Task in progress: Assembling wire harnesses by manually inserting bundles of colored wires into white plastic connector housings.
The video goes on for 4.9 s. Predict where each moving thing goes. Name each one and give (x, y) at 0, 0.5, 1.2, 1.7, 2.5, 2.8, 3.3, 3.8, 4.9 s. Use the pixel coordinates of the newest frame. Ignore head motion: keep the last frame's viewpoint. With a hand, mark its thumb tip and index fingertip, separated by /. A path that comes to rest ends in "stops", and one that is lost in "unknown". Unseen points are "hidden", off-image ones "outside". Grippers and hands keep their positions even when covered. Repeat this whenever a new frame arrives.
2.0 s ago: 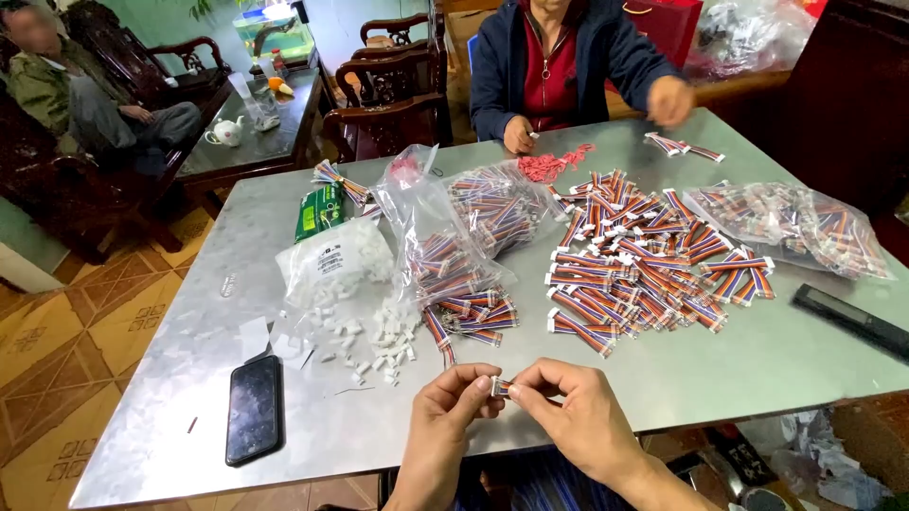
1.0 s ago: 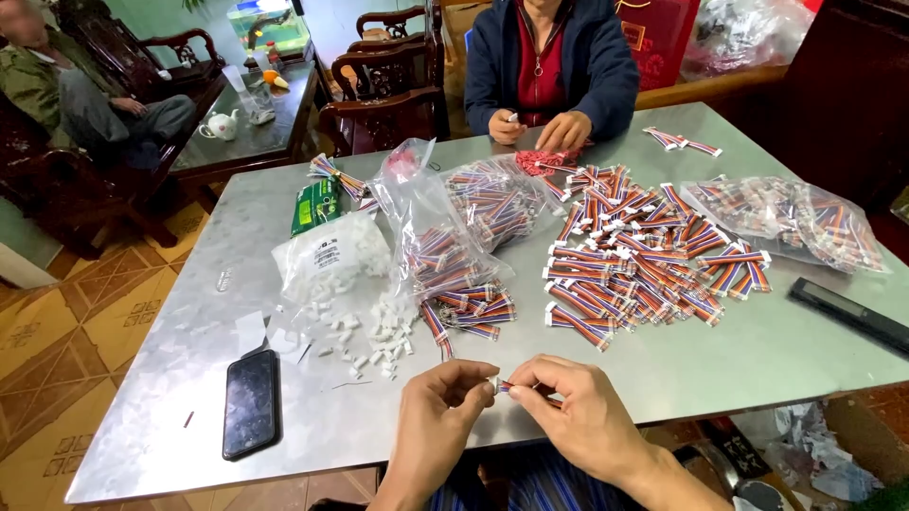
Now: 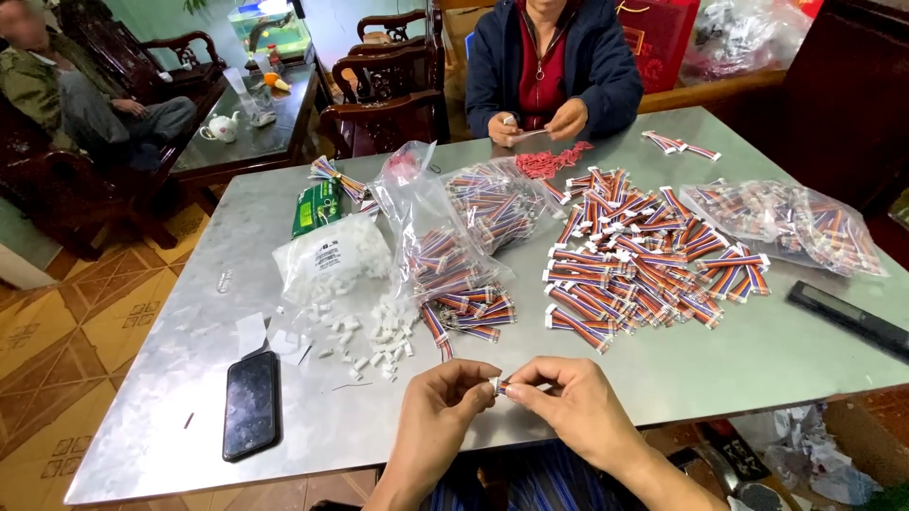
multicolored ribbon wire bundle: (525, 389) (522, 391) (521, 390) (506, 389) (505, 399) (505, 396) (558, 348) hidden (574, 321)
white plastic connector housing: (496, 386) (498, 382) (495, 384) (497, 387) (495, 402) (492, 400) (529, 339) hidden (541, 315)
multicolored ribbon wire bundle: hidden hidden hidden hidden hidden hidden hidden (483, 317) (488, 374)
left hand: (493, 384)/(501, 379) (491, 384)/(502, 373) (490, 384)/(498, 377) (493, 380)/(500, 396) (491, 384)/(488, 408) (488, 379)/(490, 400) (473, 369)/(469, 344) (481, 378)/(483, 375) (500, 402)/(500, 416)
right hand: (506, 389)/(504, 397) (507, 393)/(514, 409) (501, 391)/(498, 400) (500, 393)/(497, 410) (500, 397)/(503, 413) (495, 402)/(500, 415) (537, 349)/(535, 359) (502, 320)/(513, 317) (487, 390)/(487, 394)

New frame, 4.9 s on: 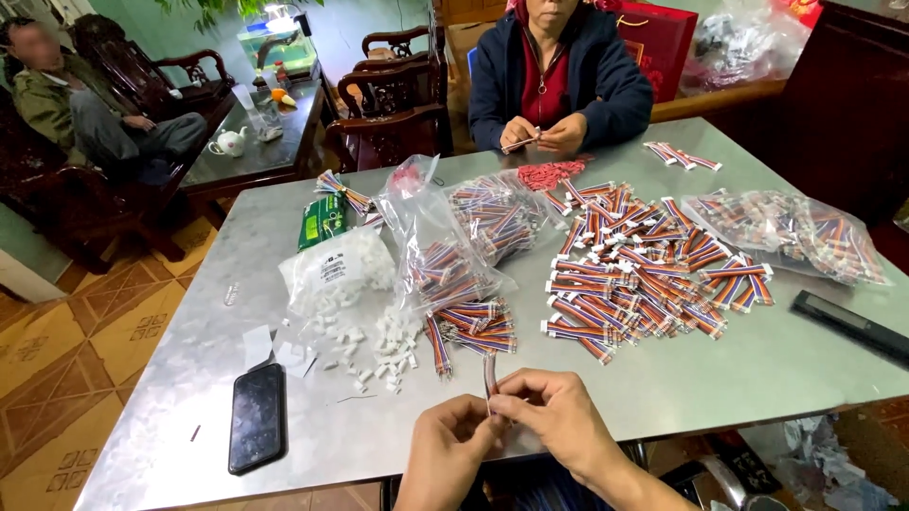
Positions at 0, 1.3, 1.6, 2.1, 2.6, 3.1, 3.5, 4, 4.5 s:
multicolored ribbon wire bundle: (491, 386) (509, 448) (488, 408) (517, 390) (510, 397) (520, 403) stops
white plastic connector housing: hidden hidden hidden (384, 391) (432, 392) (488, 394) (489, 396) (494, 403) (497, 404)
left hand: (504, 415)/(503, 429) (502, 410)/(491, 415) (487, 394)/(485, 408) (391, 396)/(393, 384) (408, 401)/(406, 395) (481, 388)/(490, 383) (483, 390)/(492, 385) (490, 408)/(499, 391) (495, 408)/(501, 398)
right hand: (490, 402)/(491, 406) (497, 425)/(509, 443) (489, 415)/(494, 429) (515, 393)/(511, 404) (507, 399)/(510, 413) (504, 400)/(500, 413) (507, 400)/(502, 415) (509, 406)/(513, 424) (515, 410)/(520, 427)

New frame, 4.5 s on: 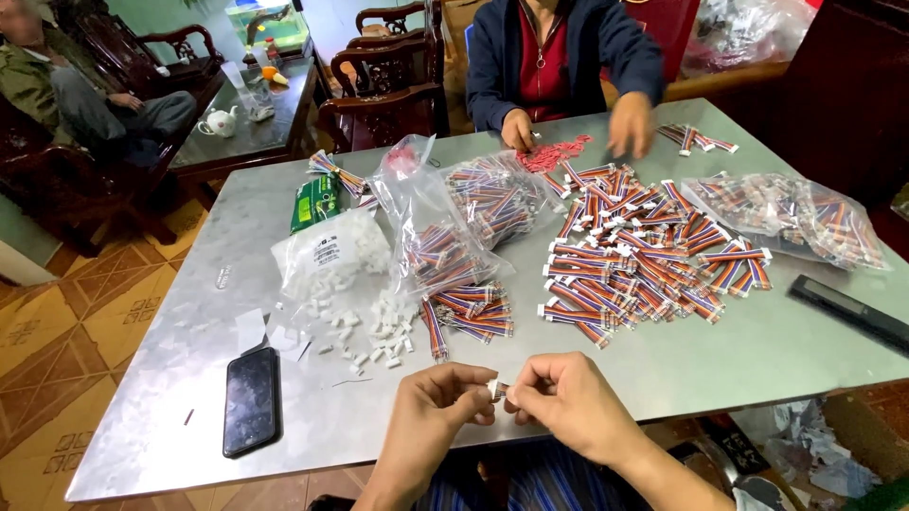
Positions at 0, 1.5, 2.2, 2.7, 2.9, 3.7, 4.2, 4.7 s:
left hand: (490, 392)/(497, 381) (489, 386)/(497, 375) (490, 385)/(495, 375) (490, 384)/(495, 376) (489, 382)/(494, 374) (488, 382)/(493, 376) (486, 382)/(491, 397) (486, 381)/(489, 401)
right hand: (510, 393)/(516, 410) (502, 386)/(507, 401) (499, 394)/(505, 407) (501, 393)/(512, 404) (501, 391)/(507, 405) (498, 391)/(501, 403) (493, 398)/(497, 415) (499, 392)/(502, 407)

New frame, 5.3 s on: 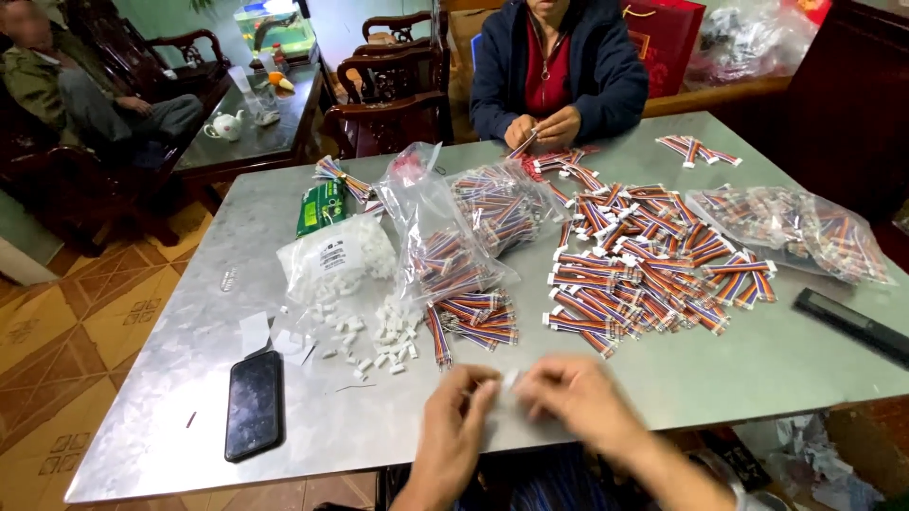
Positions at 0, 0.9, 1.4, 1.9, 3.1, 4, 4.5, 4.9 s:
multicolored ribbon wire bundle: (534, 383) (603, 345) stops
white plastic connector housing: (511, 378) (564, 336) stops
multicolored ribbon wire bundle: hidden (498, 344) (506, 374) (505, 415) (510, 386) (514, 387) (518, 393) (520, 397)
left hand: (490, 386)/(500, 383) (495, 381)/(496, 377) (501, 402)/(499, 419) (491, 399)/(490, 393) (393, 382)/(397, 371) (412, 384)/(420, 366) (481, 381)/(492, 377) (486, 385)/(496, 383)
right hand: (518, 388)/(519, 399) (496, 370)/(499, 374) (494, 391)/(497, 405) (490, 399)/(503, 418) (507, 389)/(510, 402) (512, 386)/(515, 403) (506, 394)/(502, 406) (508, 393)/(510, 410)

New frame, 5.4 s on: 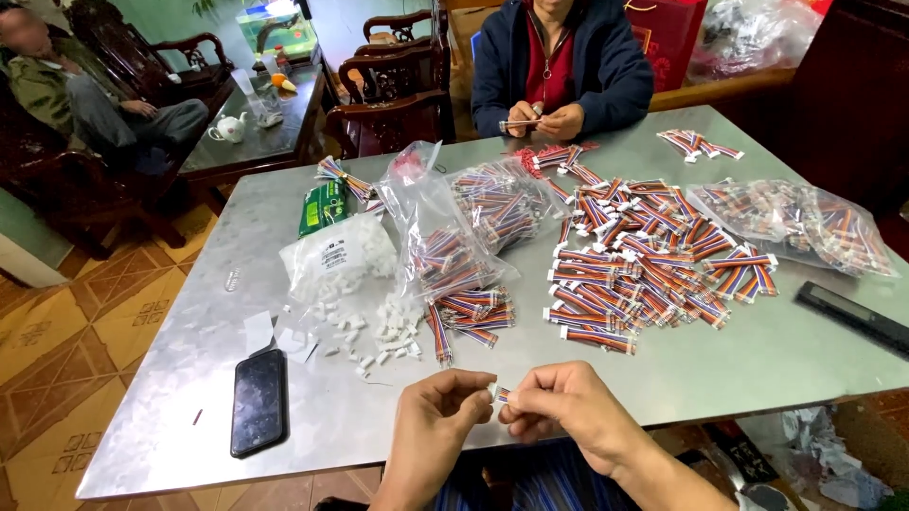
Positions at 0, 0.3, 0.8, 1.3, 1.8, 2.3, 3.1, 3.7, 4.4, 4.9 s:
multicolored ribbon wire bundle: (511, 396) (514, 397) (513, 396) (507, 395) (499, 398) (495, 400) (592, 347) stops
white plastic connector housing: (494, 392) (492, 392) (494, 391) (490, 387) (490, 394) (490, 401) (527, 366) (556, 339) stops
multicolored ribbon wire bundle: hidden hidden hidden hidden hidden hidden (487, 321) (491, 353) (505, 388) (503, 430)
left hand: (488, 395)/(497, 383) (489, 395)/(497, 388) (491, 391)/(498, 390) (485, 388)/(491, 386) (493, 389)/(496, 408) (482, 385)/(487, 404) (470, 380)/(459, 354) (494, 383)/(493, 384) (510, 419)/(502, 430) (491, 392)/(489, 400)
right hand: (509, 400)/(511, 414) (505, 399)/(507, 413) (502, 396)/(505, 411) (500, 396)/(503, 401) (498, 403)/(503, 423) (490, 409)/(502, 428) (499, 328)/(501, 317) (487, 374)/(490, 383) (494, 386)/(503, 396) (484, 409)/(495, 424)

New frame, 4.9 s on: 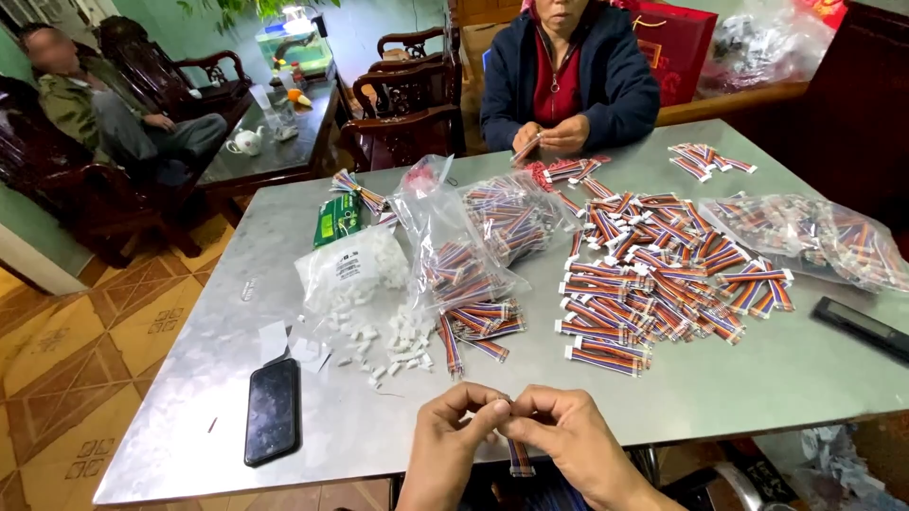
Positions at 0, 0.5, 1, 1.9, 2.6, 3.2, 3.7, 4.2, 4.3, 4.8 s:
multicolored ribbon wire bundle: (517, 443) (532, 452) (502, 409) (523, 397) (532, 409) (524, 412) (529, 410) (537, 413) stops
white plastic connector housing: hidden hidden hidden (469, 380) (500, 400) stops
left hand: (504, 404)/(502, 412) (511, 407)/(508, 416) (494, 398)/(491, 415) (472, 385)/(468, 379) (498, 394)/(502, 387) (502, 409)/(509, 399) stops
right hand: (498, 422)/(508, 437) (509, 425)/(529, 444) (501, 415)/(499, 426) (518, 398)/(523, 413) (517, 403)/(514, 418) (523, 412)/(526, 431) (521, 407)/(523, 424) (518, 418)/(526, 426) (518, 424)/(527, 429) (516, 417)/(529, 433)

